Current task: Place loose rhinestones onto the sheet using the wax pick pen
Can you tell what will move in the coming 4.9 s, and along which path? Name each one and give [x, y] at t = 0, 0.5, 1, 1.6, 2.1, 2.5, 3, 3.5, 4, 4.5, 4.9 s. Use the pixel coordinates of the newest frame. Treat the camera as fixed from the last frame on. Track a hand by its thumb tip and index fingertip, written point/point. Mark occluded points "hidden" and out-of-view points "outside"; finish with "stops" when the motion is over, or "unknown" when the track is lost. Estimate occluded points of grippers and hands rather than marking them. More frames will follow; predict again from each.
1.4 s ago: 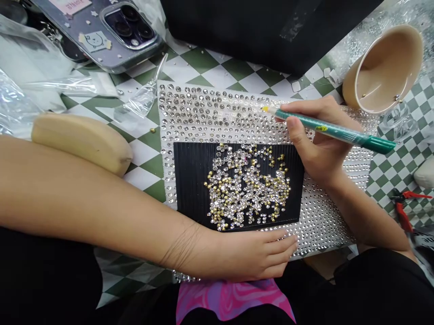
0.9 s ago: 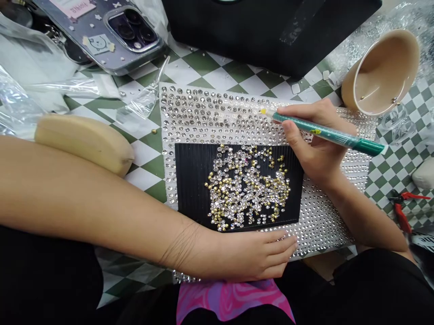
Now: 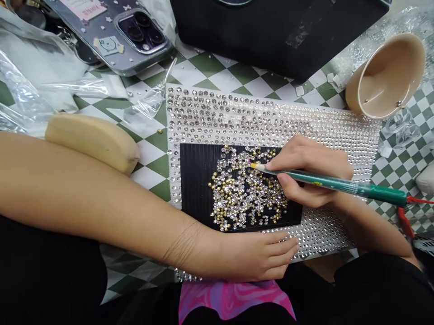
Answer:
green wax pick pen with yellow tip: [329, 182] [354, 166] [340, 128] [336, 129] [339, 128] [329, 175] [337, 154] [317, 134] [319, 136] [333, 174] [321, 178]
left hand: [262, 267]/[291, 261] [266, 270]/[292, 261] [265, 272]/[291, 261] [266, 268]/[290, 260] [268, 271]/[290, 260] [268, 271]/[291, 260] [266, 268]/[291, 260] [267, 273]/[290, 261] [267, 271]/[289, 260] [270, 269]/[290, 261] [273, 273]/[288, 261]
right hand: [275, 174]/[268, 181] [306, 157]/[297, 151] [290, 116]/[282, 114] [289, 118]/[281, 114] [293, 116]/[284, 114] [274, 165]/[261, 170] [282, 139]/[274, 134] [270, 127]/[265, 123] [272, 128]/[267, 122] [271, 161]/[252, 158] [266, 171]/[253, 176]

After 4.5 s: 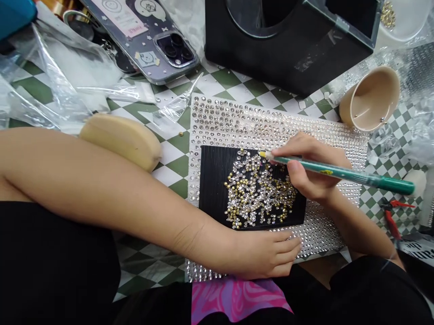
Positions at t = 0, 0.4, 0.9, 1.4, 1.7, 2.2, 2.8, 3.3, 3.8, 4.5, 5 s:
green wax pick pen with yellow tip: [337, 172] [327, 176] [345, 148] [316, 133] [317, 134] [322, 163] [312, 156] [321, 139] [302, 128] [322, 116] [348, 122]
left hand: [275, 268]/[293, 260] [278, 272]/[291, 261] [273, 271]/[294, 260] [275, 269]/[290, 262] [275, 269]/[290, 262] [275, 269]/[290, 262] [271, 269]/[288, 257] [266, 268]/[287, 254] [271, 272]/[289, 257] [276, 269]/[290, 260] [274, 289]/[289, 282]
right hand: [283, 162]/[269, 158] [278, 171]/[267, 175] [290, 138]/[280, 134] [271, 129]/[262, 131] [271, 128]/[262, 130] [268, 159]/[257, 165] [274, 160]/[264, 168] [281, 138]/[269, 144] [263, 129]/[254, 129] [274, 119]/[263, 117] [318, 103]/[295, 107]

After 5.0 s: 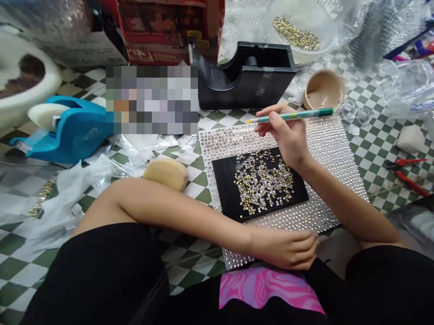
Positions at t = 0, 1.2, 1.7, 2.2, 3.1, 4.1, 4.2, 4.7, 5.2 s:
green wax pick pen with yellow tip: [290, 116] [315, 124] [316, 130] [303, 139] [284, 149] [284, 141] [284, 141] [281, 153] [289, 139]
right hand: [266, 113]/[259, 117] [300, 117]/[284, 120] [299, 122]/[282, 128] [276, 137]/[278, 137] [260, 159]/[249, 149] [261, 145]/[256, 142] [262, 145]/[257, 141] [258, 157]/[249, 155] [266, 143]/[258, 138]

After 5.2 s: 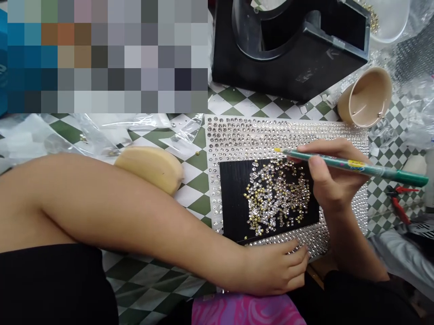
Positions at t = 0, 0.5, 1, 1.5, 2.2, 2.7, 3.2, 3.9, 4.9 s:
green wax pick pen with yellow tip: [351, 165] [323, 139] [348, 157] [338, 161] [333, 163] [323, 146] [333, 151] [398, 196] [391, 224]
left hand: [295, 281]/[303, 271] [294, 281]/[303, 271] [295, 282]/[302, 272] [296, 280]/[303, 273] [298, 280]/[302, 273] [295, 281]/[302, 273] [291, 281]/[296, 268] [288, 281]/[299, 275] [295, 265]/[309, 248]
right hand: [304, 155]/[299, 148] [290, 139]/[283, 135] [304, 156]/[299, 150] [300, 162]/[294, 156] [302, 161]/[289, 154] [287, 145]/[280, 135] [297, 150]/[292, 140] [375, 182]/[359, 179] [357, 211]/[364, 209]

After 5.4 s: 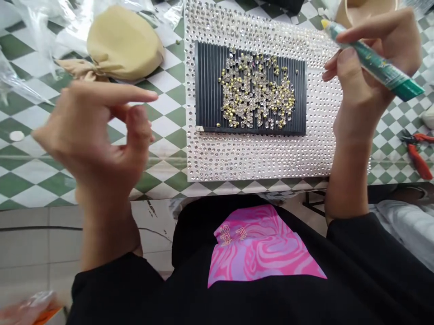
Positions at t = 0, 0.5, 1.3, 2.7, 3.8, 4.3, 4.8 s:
green wax pick pen with yellow tip: [372, 61] [359, 71] [349, 76] [351, 85] hidden [389, 67] outside
right hand: [337, 45]/[341, 37] [347, 41]/[328, 54] [328, 72]/[333, 51] [325, 70]/[313, 67] unknown

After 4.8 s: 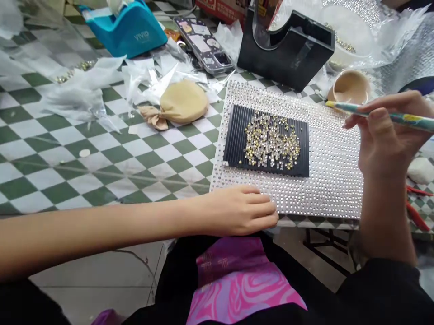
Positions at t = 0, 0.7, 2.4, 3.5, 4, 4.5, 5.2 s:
green wax pick pen with yellow tip: [383, 115] [295, 97] [288, 85] [295, 96] [290, 94] [288, 97] [287, 99]
left hand: [267, 223]/[273, 219] [274, 189]/[266, 189] [280, 177]/[273, 184] unknown
right hand: [365, 113]/[363, 112] [275, 109]/[268, 96] [282, 95]/[273, 83] [279, 109]/[270, 96] [281, 105]/[269, 87] [279, 105]/[267, 101] [281, 105]/[268, 104]

